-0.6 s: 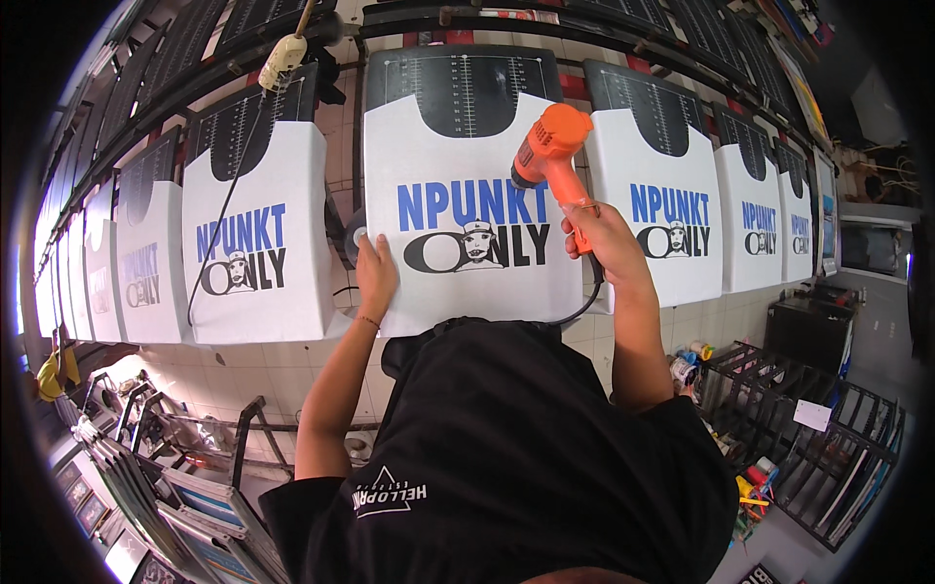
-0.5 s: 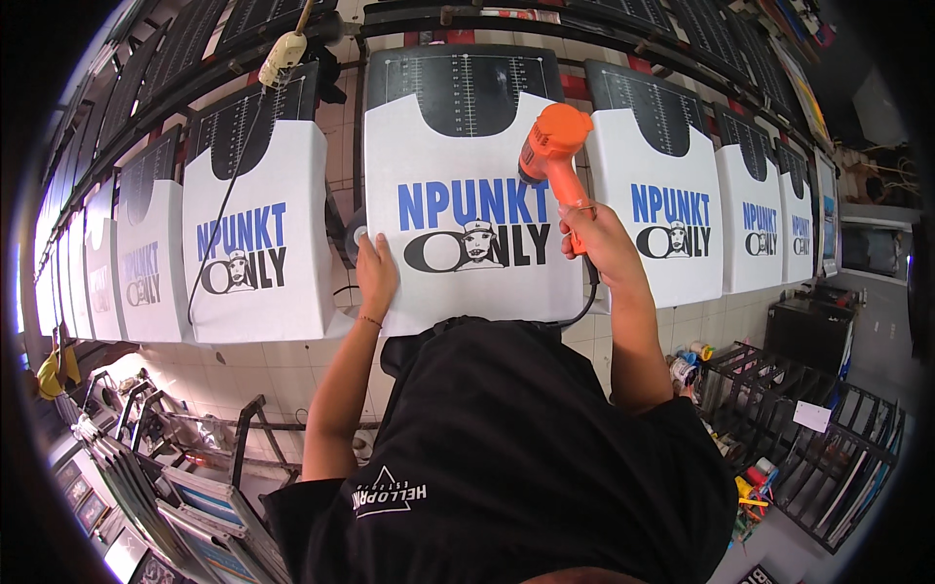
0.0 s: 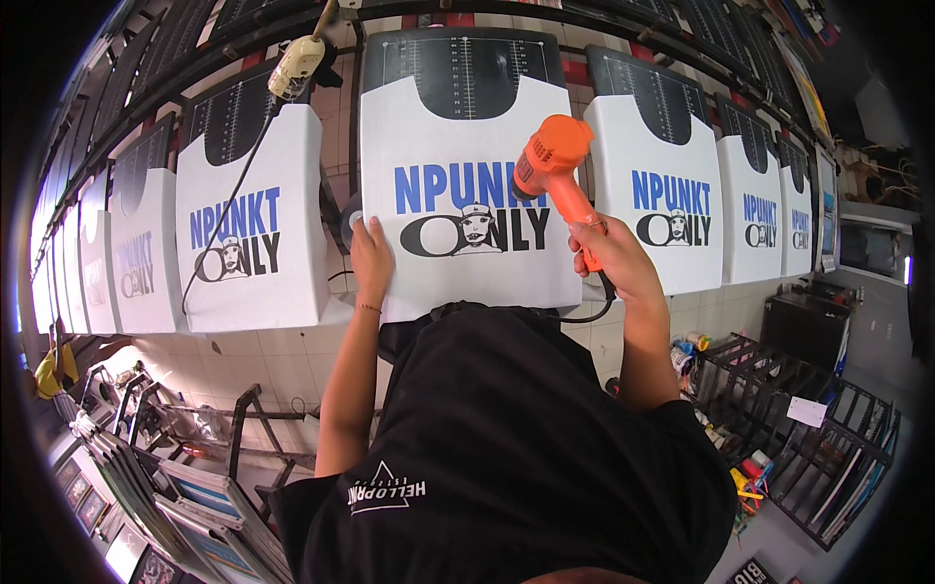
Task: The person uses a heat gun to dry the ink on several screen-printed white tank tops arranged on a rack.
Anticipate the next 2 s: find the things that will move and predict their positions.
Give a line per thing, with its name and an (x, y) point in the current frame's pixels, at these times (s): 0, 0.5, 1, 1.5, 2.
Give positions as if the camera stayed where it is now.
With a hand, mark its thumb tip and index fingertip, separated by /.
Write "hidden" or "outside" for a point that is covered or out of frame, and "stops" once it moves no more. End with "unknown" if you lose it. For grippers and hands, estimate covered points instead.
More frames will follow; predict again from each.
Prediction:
orange heat gun: (555, 164) (565, 187) (540, 133) (545, 136) (545, 183)
right hand: (574, 225)/(570, 233) (582, 248)/(579, 257) (553, 189)/(551, 203) (556, 192)/(556, 209) (562, 244)/(559, 255)

